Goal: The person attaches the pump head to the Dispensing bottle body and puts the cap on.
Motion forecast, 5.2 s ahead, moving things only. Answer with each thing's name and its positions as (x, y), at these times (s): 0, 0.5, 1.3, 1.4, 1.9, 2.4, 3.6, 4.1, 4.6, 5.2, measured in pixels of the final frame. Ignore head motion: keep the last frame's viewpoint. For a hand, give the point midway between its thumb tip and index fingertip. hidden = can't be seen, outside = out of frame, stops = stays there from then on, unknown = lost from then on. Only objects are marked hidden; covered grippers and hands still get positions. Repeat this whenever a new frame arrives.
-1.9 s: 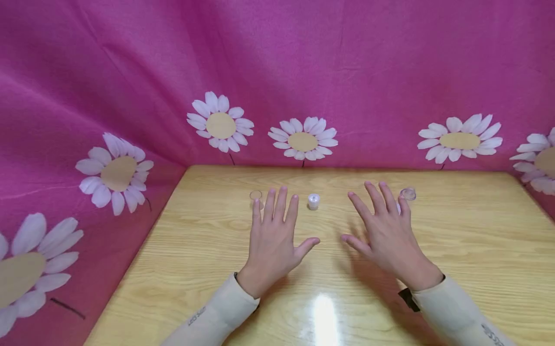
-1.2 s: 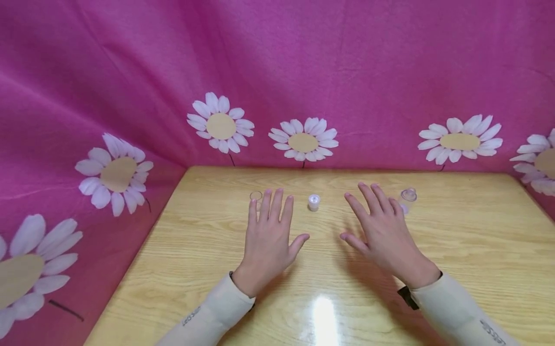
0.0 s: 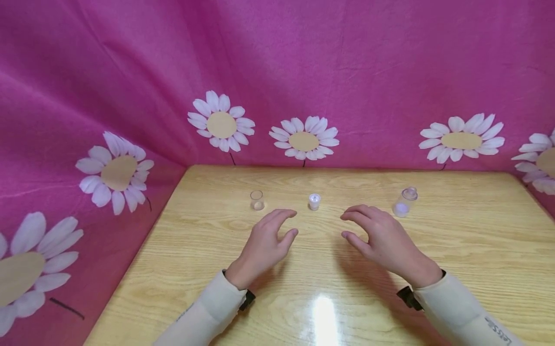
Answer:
clear dispensing bottle body: (406, 202) (406, 202) (406, 202) (406, 202) (406, 202) (406, 202) (405, 201) (403, 202) (395, 203) (389, 206)
right hand: (343, 224) (355, 222) (390, 210) (394, 207) (410, 198) (411, 193) (401, 196) (398, 199) (390, 200) (382, 201)

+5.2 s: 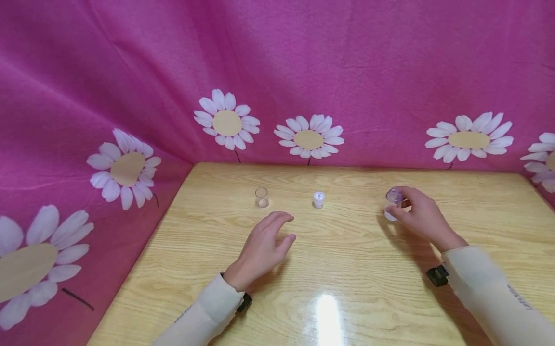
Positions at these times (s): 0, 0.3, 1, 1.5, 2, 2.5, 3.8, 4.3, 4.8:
clear dispensing bottle body: (393, 204) (384, 205) (370, 215) (359, 214) (345, 222) stops
left hand: (297, 225) (296, 223) (296, 224) (294, 225) (294, 222) (296, 202) (320, 192) (323, 197) (321, 198)
right hand: (387, 200) (379, 200) (362, 211) (352, 213) (340, 220) stops

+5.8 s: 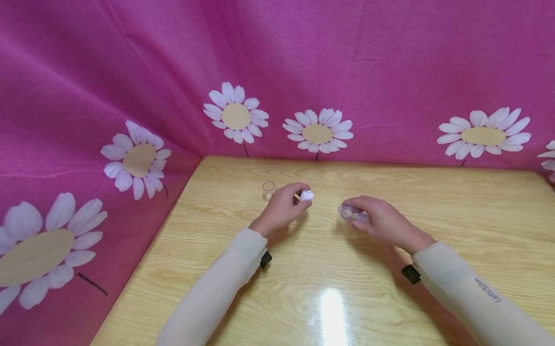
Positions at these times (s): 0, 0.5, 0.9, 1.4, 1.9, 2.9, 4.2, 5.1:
white pump head: (306, 196) (302, 206) (302, 211) (310, 208) (321, 210) (325, 210) stops
left hand: (313, 195) (309, 203) (310, 208) (317, 209) (328, 209) (328, 208) (326, 202) (327, 215)
right hand: (347, 212) (343, 212) (342, 212) (340, 212) (337, 213) stops

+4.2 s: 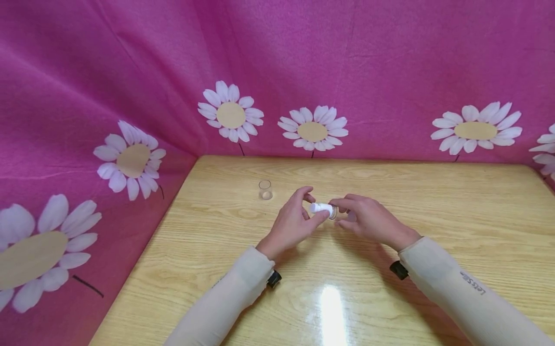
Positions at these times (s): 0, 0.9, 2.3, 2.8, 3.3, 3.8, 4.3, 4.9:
left hand: (323, 199) (323, 212) (320, 213) (323, 212) stops

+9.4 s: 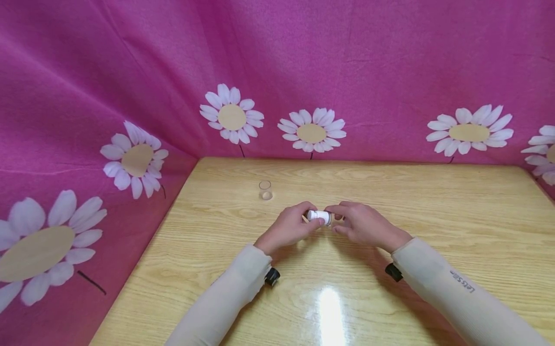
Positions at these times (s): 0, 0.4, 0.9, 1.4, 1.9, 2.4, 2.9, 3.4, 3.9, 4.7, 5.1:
clear dispensing bottle body: (337, 220) (337, 221) (337, 221) (333, 218) (335, 214) (340, 215) (341, 207) (333, 195) (326, 188) stops
white pump head: (319, 217) (320, 218) (319, 218) (316, 212) (319, 206) (324, 206) (332, 188) (332, 176) (327, 170) stops
left hand: (323, 216) (321, 219) (320, 218) (318, 211) (318, 205) (311, 207) (312, 211) (315, 213) (318, 213) (311, 208) (298, 193)
right hand: (330, 218) (329, 219) (328, 221) (322, 216) (322, 211) (326, 212) (331, 198) (329, 182) (324, 177) stops

